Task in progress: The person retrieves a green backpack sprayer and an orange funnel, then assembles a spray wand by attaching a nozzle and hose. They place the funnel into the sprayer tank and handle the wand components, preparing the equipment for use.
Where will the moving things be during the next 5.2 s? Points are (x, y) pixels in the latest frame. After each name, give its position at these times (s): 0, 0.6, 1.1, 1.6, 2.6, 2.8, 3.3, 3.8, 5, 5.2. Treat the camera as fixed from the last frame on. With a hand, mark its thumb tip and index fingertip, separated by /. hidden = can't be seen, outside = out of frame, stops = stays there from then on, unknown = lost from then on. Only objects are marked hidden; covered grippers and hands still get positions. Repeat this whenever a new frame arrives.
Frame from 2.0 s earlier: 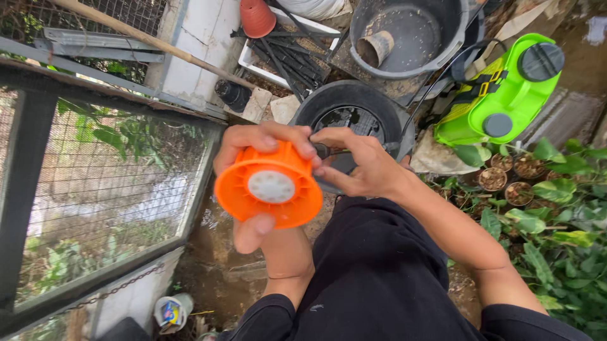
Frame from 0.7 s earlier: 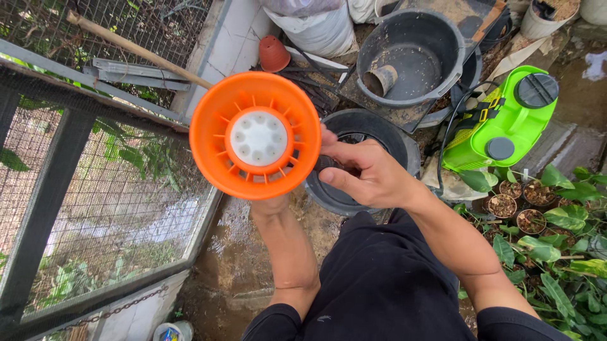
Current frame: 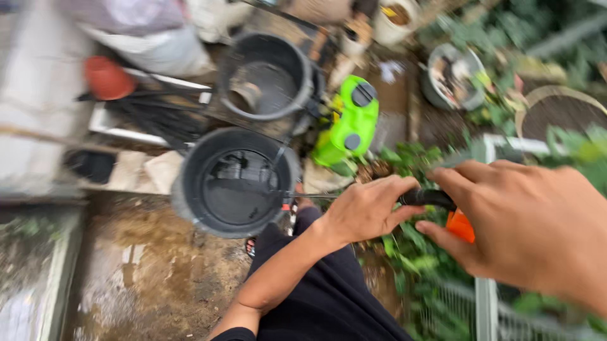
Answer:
orange funnel-shaped spray nozzle: (461, 225) (501, 294) (458, 266) (458, 186) (437, 245) (443, 224) (439, 224) (417, 184) (452, 214) (458, 229)
metal spray wand with black ends and hose: (340, 196) (362, 216) (356, 217) (353, 204) (353, 206) (349, 197) (347, 194) (335, 195) (355, 190) (356, 193)
left hand: (418, 212)/(413, 184) (441, 266)/(445, 236) (431, 247)/(420, 239) (428, 225)/(422, 217) (430, 222)/(416, 215) (426, 207)/(412, 203) (408, 207)/(404, 198) (395, 205)/(391, 191) (404, 204)/(415, 182) (407, 211)/(419, 186)
right hand: (428, 224)/(449, 189) (467, 277)/(486, 262) (435, 258)/(461, 251) (446, 233)/(443, 182) (438, 276)/(433, 215) (443, 260)/(421, 219) (434, 248)/(445, 206) (404, 202)/(439, 172) (445, 247)/(433, 240) (445, 265)/(470, 225)

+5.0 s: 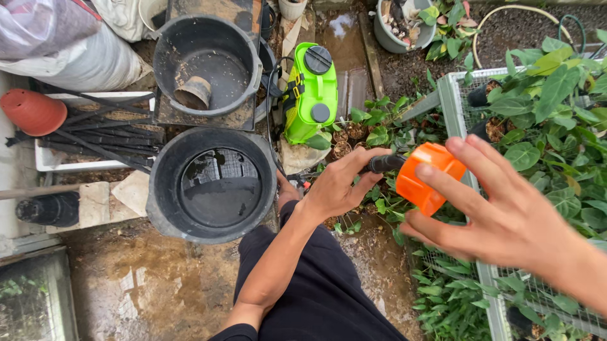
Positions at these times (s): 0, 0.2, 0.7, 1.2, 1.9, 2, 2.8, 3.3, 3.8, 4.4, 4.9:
orange funnel-shaped spray nozzle: (430, 177) (438, 189) (444, 166) (373, 176) stops
metal spray wand with black ends and hose: (327, 173) (329, 176) (324, 181) (305, 185) (255, 179) (263, 180) (298, 195) (308, 198) (309, 203) (312, 204) (250, 172)
left hand: (380, 175)/(385, 149) (385, 182)/(390, 153) (379, 187)/(384, 159) (342, 181)/(352, 157) (201, 205)/(231, 181) (210, 204)/(239, 184) (326, 217)/(336, 194) (378, 226)/(378, 198) (387, 228)/(389, 202) (390, 227)/(394, 201) (242, 153)/(261, 139)
right hand: (429, 210)/(415, 210) (433, 227)/(449, 183) (446, 204)/(464, 140) (422, 139)/(390, 130) (350, 261)/(346, 259) (347, 257)/(343, 256) (332, 221)/(335, 198) (403, 225)/(392, 192) (404, 231)/(429, 210) (417, 233)/(430, 202) outside/(246, 338)

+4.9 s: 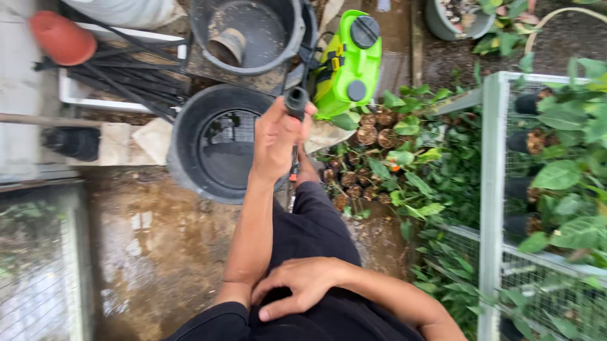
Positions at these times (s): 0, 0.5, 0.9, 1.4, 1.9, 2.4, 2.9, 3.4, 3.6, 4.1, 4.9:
metal spray wand with black ends and hose: (295, 142) (217, 130) (190, 118) (162, 112) (162, 119) (175, 139) (173, 134) (184, 166) (193, 168) (199, 176) (200, 182)
left hand: (292, 120)/(311, 109) (120, 94)/(156, 80) (72, 69)/(122, 57) (23, 53)/(83, 42) (23, 72)/(89, 65) (54, 101)/(127, 105) outside/(64, 101) (62, 132)/(140, 127) (91, 133)/(160, 128) (145, 157)/(191, 129) (148, 148)/(183, 141)
right hand: (267, 315)/(260, 305) outside/(244, 325) (225, 307)/(224, 310) (212, 326)/(209, 339) outside outside outside outside outside outside/(213, 331) (241, 340)/(216, 316)

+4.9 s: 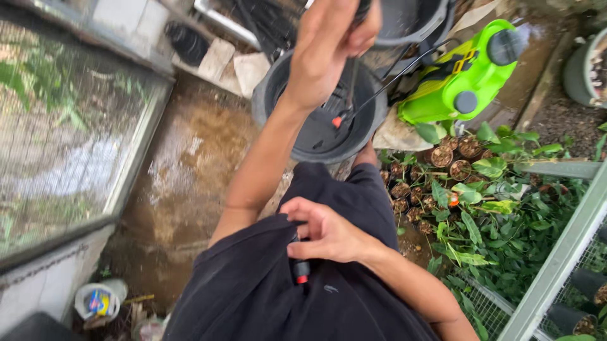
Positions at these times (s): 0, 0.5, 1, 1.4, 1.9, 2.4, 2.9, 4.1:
metal spray wand with black ends and hose: (355, 71) (364, 96) (413, 138) (447, 130) (474, 93) (496, 36) (523, 33) (531, 64)
black nozzle with red tip: (301, 265) (396, 178) (384, 186) hidden hidden hidden hidden (504, 129)
left hand: (343, 6)/(364, 22) (364, 76)/(393, 68) (449, 153)/(464, 112) (492, 140)/(495, 123) (499, 99)/(520, 79) (534, 28)/(541, 7) (552, 26)/(571, 8) (551, 52)/outside
right hand: (289, 250)/(276, 218) (378, 186)/(378, 172) (389, 135)/(410, 129) (417, 143)/(438, 130) (450, 121)/(474, 107) (460, 70)/(488, 42) (488, 67)/(512, 40) (531, 37)/(521, 43)

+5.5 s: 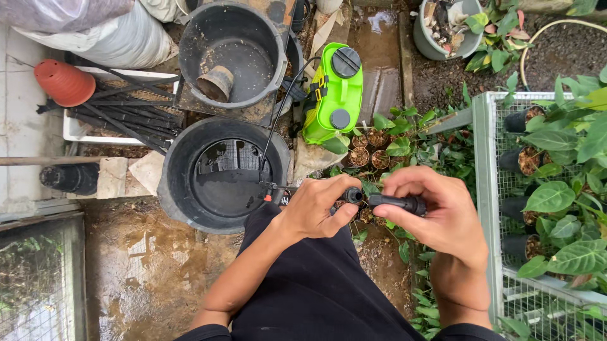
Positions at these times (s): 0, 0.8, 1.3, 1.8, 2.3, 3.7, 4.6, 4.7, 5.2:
metal spray wand with black ends and hose: (318, 194) (319, 190) (325, 189) (303, 196) (297, 198) (289, 192) (289, 193) (290, 194) (284, 196)
black nozzle with red tip: (396, 203) (379, 211) (379, 222) (362, 226) (375, 207) (352, 201) (360, 215) (362, 219) (358, 222)
left hand: (354, 206)/(356, 185) (351, 221)/(360, 196) (349, 212)/(360, 208) (344, 201)/(355, 208) (341, 201)/(350, 204) (333, 185)/(339, 194) (338, 184)/(335, 202) (340, 185)/(334, 202) (343, 196)/(346, 195)
right hand: (377, 203)/(382, 179) (365, 228)/(362, 205) (355, 224)/(361, 198) (343, 223)/(352, 196) (344, 219)/(358, 199) (345, 216)/(355, 185) (342, 218)/(349, 193) (353, 222)/(348, 192) (344, 231)/(343, 203)

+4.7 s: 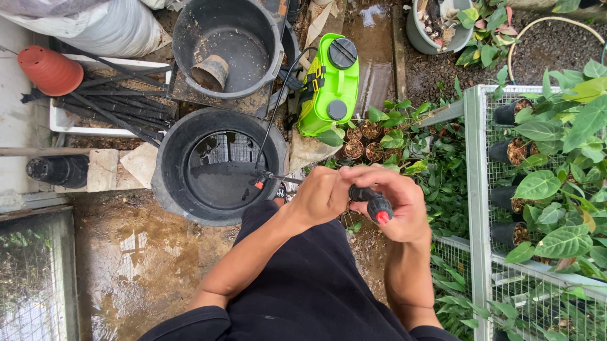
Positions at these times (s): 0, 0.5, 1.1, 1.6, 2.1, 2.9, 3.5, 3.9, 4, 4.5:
metal spray wand with black ends and hose: (300, 182) (294, 184) (280, 178) (284, 179) (285, 183) (307, 199) (307, 193) (294, 182) (295, 181) (292, 185)
black nozzle with red tip: (375, 204) (374, 204) (358, 192) (370, 199) (366, 189) (379, 228) (376, 184) (406, 191) (415, 193) hidden
left hand: (349, 172)/(342, 190) (353, 183)/(354, 183) (328, 173)/(328, 167) (335, 188)/(340, 183) (337, 183)/(344, 185) (351, 200)/(360, 201) (337, 178)/(336, 176) (341, 164)/(342, 179) (345, 176)/(342, 186) (331, 171)/(333, 172)
right hand: (365, 206)/(360, 177) (359, 213)/(359, 186) (337, 207)/(333, 185) (365, 224)/(348, 197) (358, 220)/(346, 203) (362, 290)/(389, 246) (346, 180)/(369, 213) (416, 163)/(389, 197) (458, 184)/(404, 206) (425, 151)/(396, 202)

